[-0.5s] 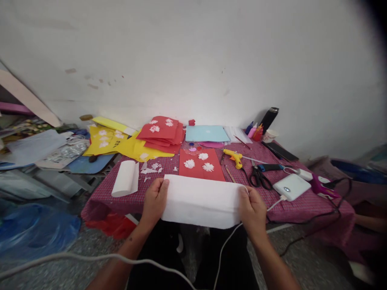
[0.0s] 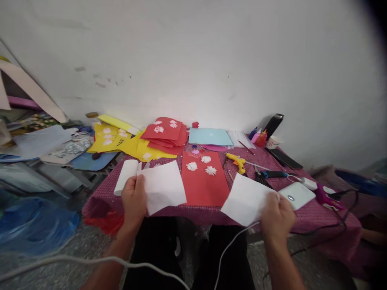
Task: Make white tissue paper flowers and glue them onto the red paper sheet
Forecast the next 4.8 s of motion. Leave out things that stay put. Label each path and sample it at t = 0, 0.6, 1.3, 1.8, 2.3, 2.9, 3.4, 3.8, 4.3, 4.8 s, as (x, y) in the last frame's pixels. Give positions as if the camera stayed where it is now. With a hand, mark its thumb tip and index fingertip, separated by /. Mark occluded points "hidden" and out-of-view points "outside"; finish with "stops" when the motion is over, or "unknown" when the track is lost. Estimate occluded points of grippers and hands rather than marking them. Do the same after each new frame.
white tissue paper sheet: (164, 187) (177, 198) (176, 195) (176, 198) (174, 196) (175, 198) (174, 197) (177, 197) (190, 200) (210, 182)
left hand: (145, 177)/(148, 181) (172, 177)/(173, 182) (169, 174)/(171, 177) (169, 175)/(170, 179) (170, 175)/(172, 177) (169, 174)/(170, 177) (168, 173)/(172, 177) (173, 182)/(175, 179) (186, 186)/(190, 180) (202, 169)/(204, 161)
right hand: (270, 193)/(264, 199) (215, 182)/(210, 183) (193, 178)/(194, 186) (190, 180)/(191, 187) (187, 174)/(186, 177) (189, 179)/(188, 182) (189, 180)/(187, 184) (189, 183)/(190, 182) (209, 198)/(205, 184) (224, 177)/(217, 178)

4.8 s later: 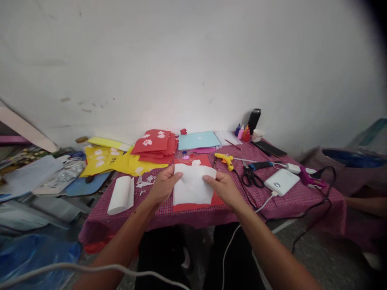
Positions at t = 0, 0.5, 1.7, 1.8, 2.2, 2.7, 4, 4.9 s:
white tissue paper sheet: (193, 184) (191, 181) (193, 181) (193, 181) (194, 183) (194, 185) (191, 194) (188, 196)
left hand: (184, 174)/(186, 166) (181, 176)/(182, 170) (188, 179)/(192, 176) (189, 178)/(192, 176) (187, 175)/(189, 176) (184, 179)/(186, 179) (179, 192)/(183, 187) (160, 188)/(175, 183)
right hand: (205, 178)/(201, 180) (199, 179)/(198, 180) (195, 181)/(195, 177) (196, 180)/(195, 177) (199, 176)/(199, 173) (200, 186)/(199, 184) (202, 193)/(200, 187) (204, 194)/(201, 192)

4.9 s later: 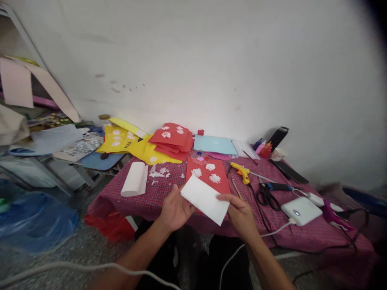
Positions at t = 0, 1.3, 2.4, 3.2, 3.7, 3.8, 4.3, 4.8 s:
white tissue paper sheet: (205, 199) (201, 206) (202, 210) (209, 221) (214, 215) (214, 214) (209, 213) (214, 225)
left hand: (178, 183)/(193, 182) (199, 191)/(202, 193) (200, 193)/(200, 200) (212, 205)/(207, 212) (217, 209)/(215, 211) (217, 209)/(214, 213) (210, 206)/(209, 212) (215, 219)/(216, 221)
right hand: (222, 201)/(217, 198) (217, 225)/(213, 218) (217, 232)/(215, 226) (215, 209)/(214, 214) (220, 208)/(219, 212) (221, 211)/(222, 217) (219, 217)/(220, 226) (224, 206)/(220, 212)

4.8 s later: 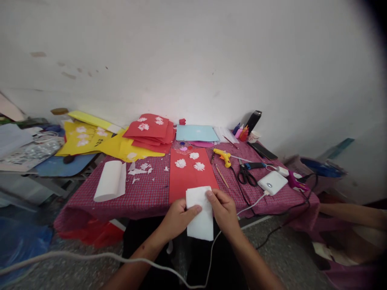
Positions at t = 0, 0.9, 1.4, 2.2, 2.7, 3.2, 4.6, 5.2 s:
white tissue paper sheet: (200, 213) (185, 186) (179, 180) (178, 180) (175, 178) (153, 167) (156, 172) (155, 174)
black-handled scissors: (245, 175) (245, 175) (245, 174) (245, 171) (252, 183) (195, 200) (180, 206) (181, 207)
left hand: (201, 207)/(202, 208) (186, 183)/(186, 181) (181, 178)/(180, 174) (181, 179)/(179, 175) (175, 174)/(176, 170) (155, 163)/(156, 164) (157, 171)/(159, 170) (157, 170)/(158, 168)
right hand: (208, 193)/(205, 199) (225, 225)/(216, 216) unknown

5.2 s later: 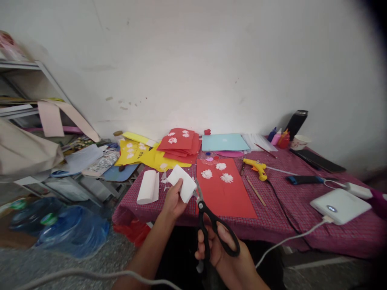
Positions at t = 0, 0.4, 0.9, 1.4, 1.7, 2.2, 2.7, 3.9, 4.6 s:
white tissue paper sheet: (183, 183) (184, 184) (181, 182) (182, 184) (183, 185) (184, 186) (183, 187) (183, 194) (182, 195)
black-handled scissors: (207, 218) (207, 218) (205, 231) (205, 227) (207, 221) (207, 220) (210, 223) (209, 222) (207, 230)
left hand: (184, 180)/(185, 177) (184, 182)/(187, 180) (181, 180)/(182, 179) (183, 181)/(185, 181) (184, 182)/(185, 182) (185, 184)/(187, 183) (184, 184)/(185, 183) (183, 189)/(184, 187) (182, 191)/(182, 188)
right hand: (217, 225)/(204, 216) (218, 225)/(204, 217) (219, 249)/(204, 232) (216, 242)/(202, 228) (218, 235)/(204, 224) (217, 234)/(204, 224) (222, 240)/(208, 224) (221, 234)/(207, 226) (224, 247)/(209, 231)

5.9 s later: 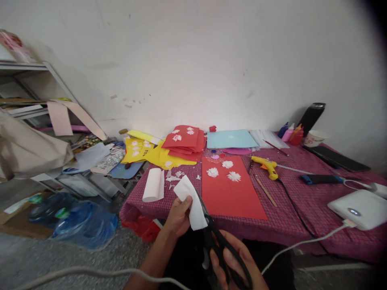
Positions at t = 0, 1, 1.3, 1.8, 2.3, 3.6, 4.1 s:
white tissue paper sheet: (192, 201) (195, 210) (192, 209) (195, 214) (192, 215) (190, 208) (193, 205)
black-handled scissors: (213, 232) (214, 227) (209, 229) (211, 227) (208, 225) (302, 199) (297, 197)
left hand: (193, 197)/(194, 195) (197, 205)/(200, 205) (196, 205)/(199, 206) (199, 211)/(202, 212) (196, 211)/(200, 211) (191, 203)/(192, 202) (193, 202)/(196, 201)
right hand: (226, 249)/(213, 237) (222, 239)/(210, 235) (219, 244)/(209, 240) (220, 241)/(208, 233) (217, 237)/(208, 237) (304, 203)/(311, 204) (303, 203)/(310, 206)

